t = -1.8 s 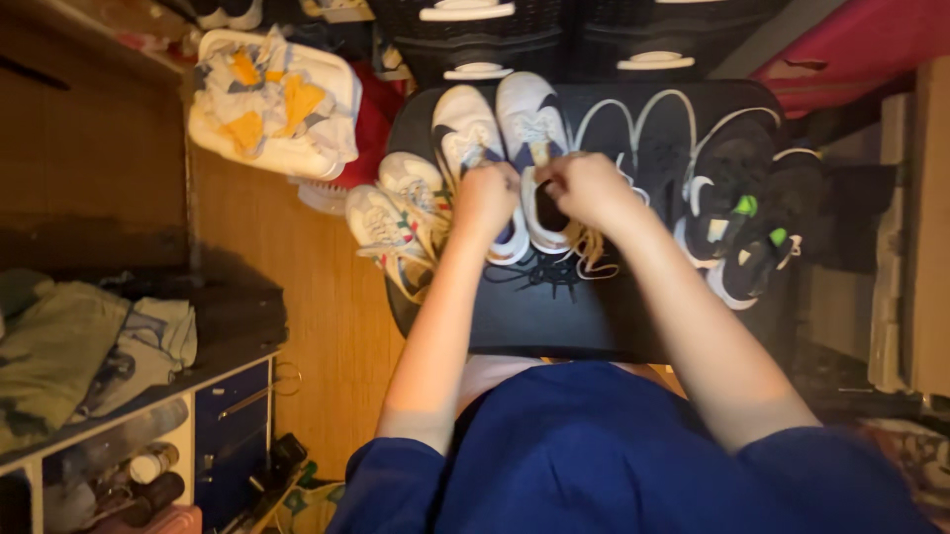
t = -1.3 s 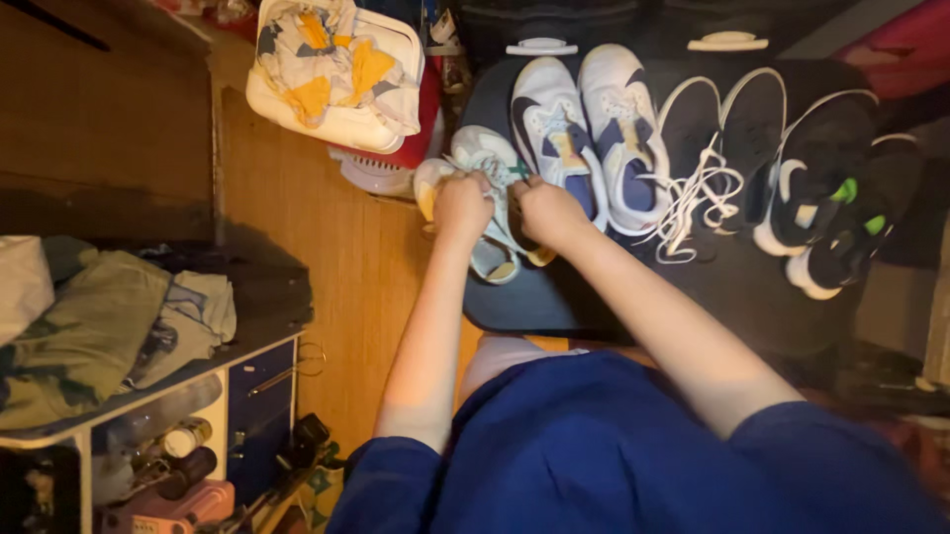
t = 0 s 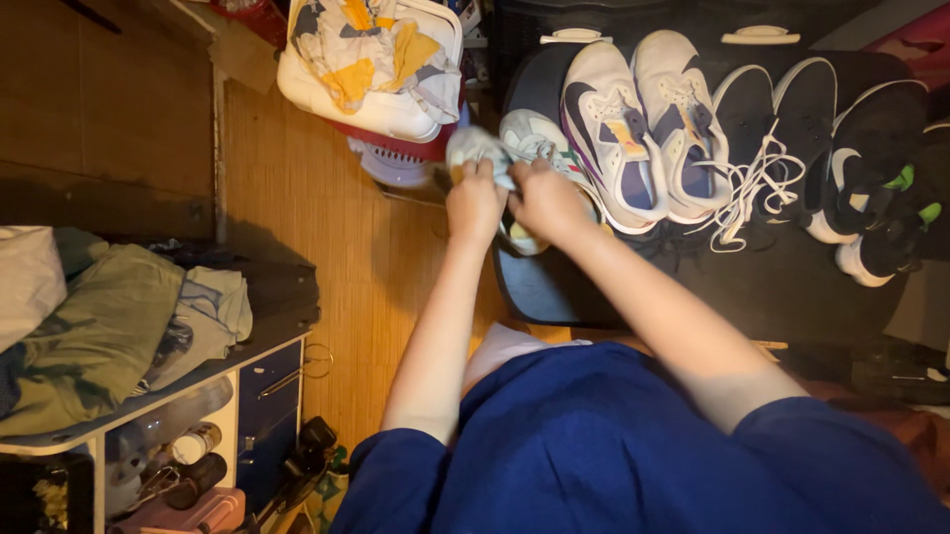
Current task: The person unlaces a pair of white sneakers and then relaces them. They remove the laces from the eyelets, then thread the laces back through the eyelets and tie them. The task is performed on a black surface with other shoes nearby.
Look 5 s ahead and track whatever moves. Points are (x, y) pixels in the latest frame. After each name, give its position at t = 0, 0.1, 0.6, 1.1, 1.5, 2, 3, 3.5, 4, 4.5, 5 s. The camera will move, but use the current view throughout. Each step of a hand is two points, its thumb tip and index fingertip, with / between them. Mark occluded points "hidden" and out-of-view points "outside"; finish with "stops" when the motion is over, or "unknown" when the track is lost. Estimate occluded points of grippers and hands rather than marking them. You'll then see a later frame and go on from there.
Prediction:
white sneaker with green and red stripes: (490, 178) (498, 174) (540, 167) (545, 185) (562, 198) (565, 205) (580, 197) (566, 200) stops
white lace of the striped sneaker: hidden hidden (555, 154) (557, 174) (564, 172) (559, 184) (574, 177) (573, 168) (568, 186) (565, 176) (569, 178)
left hand: (502, 183)/(490, 168) (508, 169)/(492, 157) (555, 150)/(539, 136) (538, 182)/(535, 167) (537, 190)/(535, 180) (541, 166)/(535, 176) (555, 167)/(550, 177) (566, 199)/(562, 193) (559, 194)/(554, 182) (499, 172)/(488, 164) (556, 202)/(553, 178)
right hand: (514, 194)/(515, 172) (520, 182)/(523, 164) (562, 166)/(577, 156) (587, 165)/(585, 162) (591, 154)/(594, 166) (575, 202)/(576, 189) (572, 213)/(571, 182) (585, 190)/(588, 175) (575, 210)/(575, 193) (663, 139)/(645, 159) (589, 194)/(600, 149)

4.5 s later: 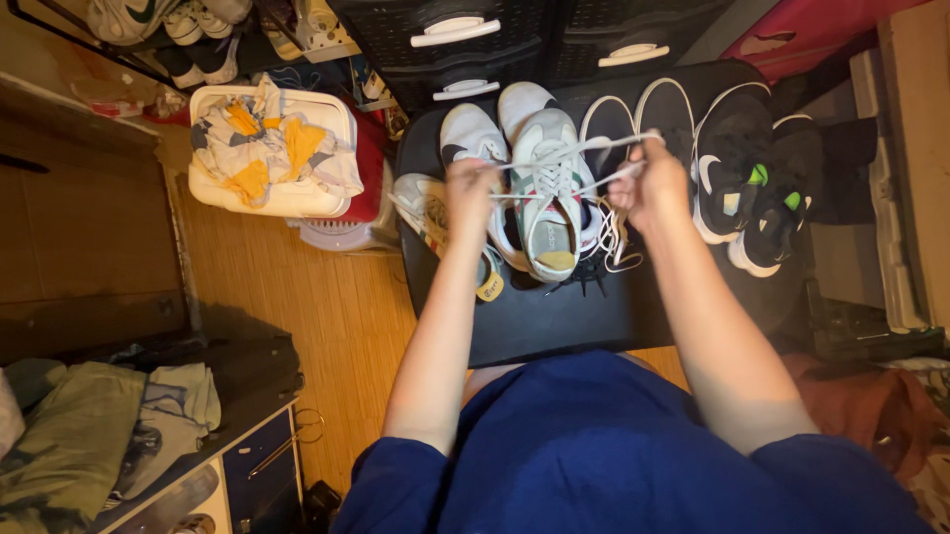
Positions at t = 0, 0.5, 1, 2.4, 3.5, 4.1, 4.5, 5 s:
left hand: (492, 172)/(481, 164) (549, 198)/(545, 175) (545, 206)/(549, 195) (558, 192)/(563, 185) (499, 163)/(483, 155) (546, 207)/(546, 187) (557, 185)/(555, 184) (564, 198)/(558, 183)
right hand: (651, 136)/(634, 156) (580, 190)/(590, 147) (578, 209)/(593, 185) (571, 191)/(586, 179) (570, 205)/(577, 201) (580, 167)/(575, 170) (573, 184)/(572, 183) (570, 181)/(565, 185)

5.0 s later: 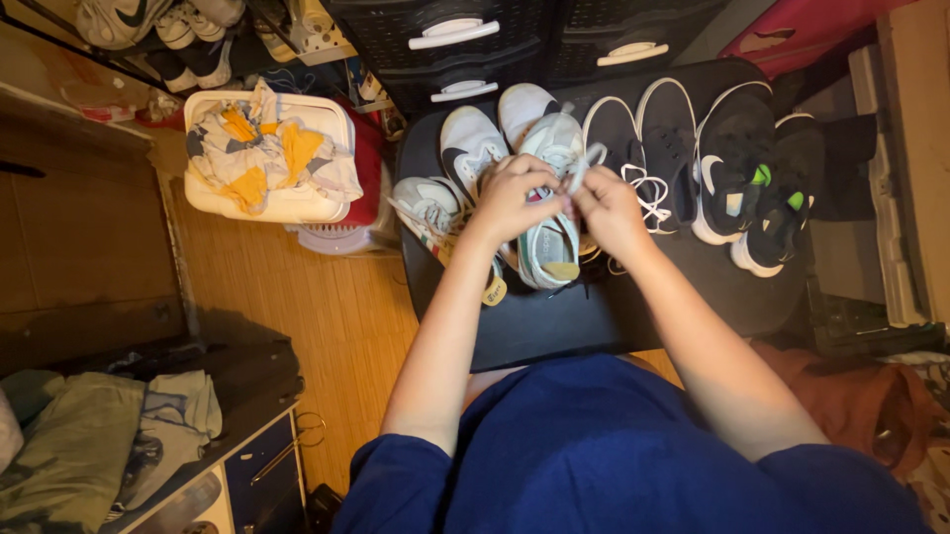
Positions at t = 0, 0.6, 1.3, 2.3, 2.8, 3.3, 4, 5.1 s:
white lace of the striped sneaker: (570, 175) (549, 173) (549, 171) (543, 171) (534, 171) (543, 166) (543, 169) (551, 168)
left hand: (565, 203)/(558, 187) (541, 205)/(527, 187) (541, 211)/(529, 206) (538, 191)/(526, 183) (470, 143)/(512, 162) (505, 173)/(499, 140) (510, 170)/(499, 172) (534, 171)/(523, 168)
right hand: (570, 185)/(566, 189) (557, 206)/(552, 185) (563, 192)/(565, 182) (562, 201)/(572, 190) (574, 197)/(578, 185) (571, 203)/(582, 184) (576, 199)/(587, 185) (577, 202)/(590, 181)

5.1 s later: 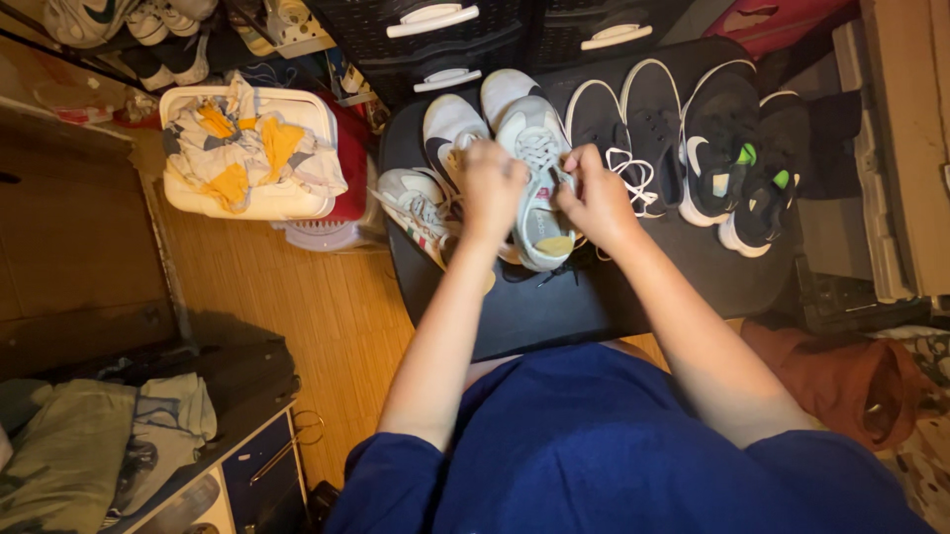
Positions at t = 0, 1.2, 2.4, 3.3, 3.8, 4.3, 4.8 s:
white lace of the striped sneaker: (534, 154) (551, 151) (533, 148) (555, 151) (539, 143) (513, 152) (544, 141)
left hand: (518, 158)/(507, 155) (517, 173)/(506, 171) (513, 181)/(502, 179) (510, 181)/(499, 179) (526, 182)/(523, 161) (461, 139)/(482, 147) (538, 166)/(534, 160)
right hand: (562, 188)/(573, 166) (582, 143)/(584, 151) (538, 177)/(541, 158) (610, 139)/(617, 131) (547, 187)/(559, 165) (558, 182)/(565, 157) (556, 187)/(563, 158)

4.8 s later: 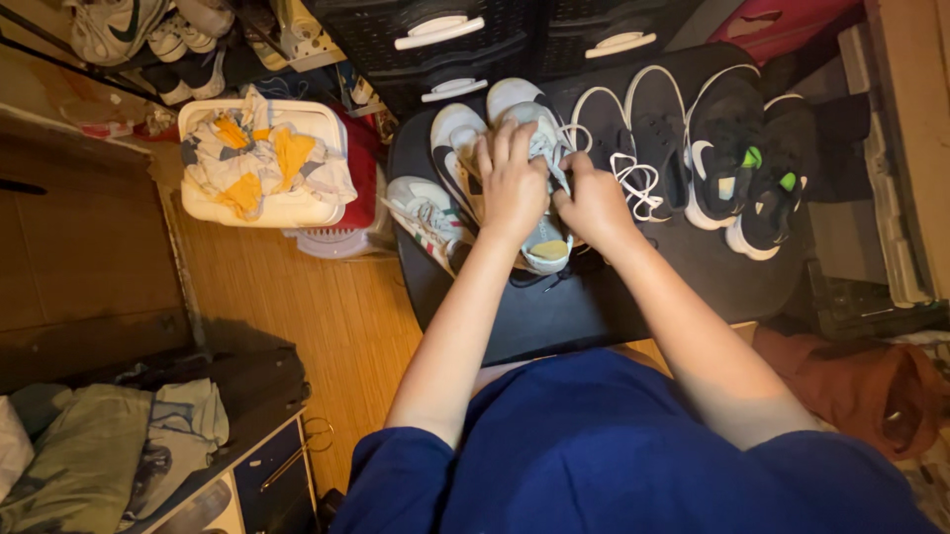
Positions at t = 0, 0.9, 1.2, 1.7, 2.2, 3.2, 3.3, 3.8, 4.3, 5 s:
white lace of the striped sneaker: (548, 147) (534, 143) (506, 164) (540, 140) (526, 146) (562, 133) (562, 127) (537, 140) (538, 150) (550, 143)
left hand: (542, 171)/(538, 165) (543, 171)/(539, 164) (443, 160)/(425, 161) (547, 172)/(544, 163) (531, 164)/(501, 146) (517, 175)/(504, 173) (513, 175)/(500, 175) (512, 177)/(499, 175) (514, 177)/(502, 175) (520, 175)/(513, 162)
right hand: (560, 191)/(567, 163) (561, 190)/(568, 163) (562, 189)/(570, 167) (563, 192)/(569, 166) (555, 193)/(561, 160) (534, 177)/(523, 153) (537, 165)/(532, 148) (530, 174)/(526, 161) (557, 159)/(566, 136) (577, 147)/(598, 123)

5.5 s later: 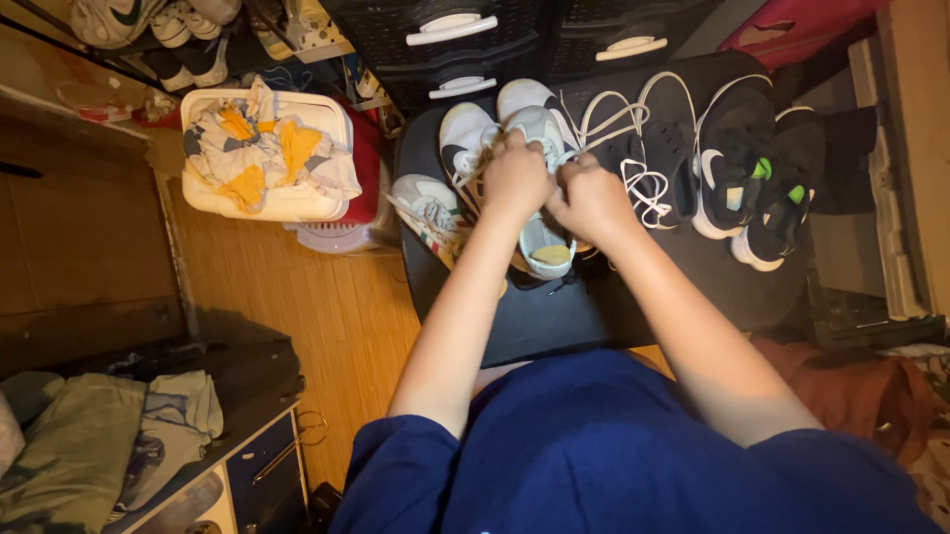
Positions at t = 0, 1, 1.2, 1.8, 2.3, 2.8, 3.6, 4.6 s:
white sneaker with green and red stripes: (545, 193) (553, 184) (547, 182) (547, 177) (550, 171) (553, 174) (547, 186) (546, 193)
white lace of the striped sneaker: (567, 147) (526, 153) (549, 143) (556, 143) (556, 135) (525, 140) (549, 147) (560, 146)
left hand: (542, 172)/(534, 154) (484, 145)/(476, 147) (522, 160)/(517, 131) (542, 161)/(537, 148) (550, 154)/(544, 145) (504, 153)/(485, 134) (549, 181)/(520, 154) (527, 177)/(521, 164)
right hand: (548, 187)/(565, 185) (585, 183)/(593, 185) (575, 187)/(583, 186) (576, 177)/(588, 179) (575, 174)/(588, 176) (584, 171)/(592, 170) (576, 184)/(586, 185) (588, 133)/(591, 139)

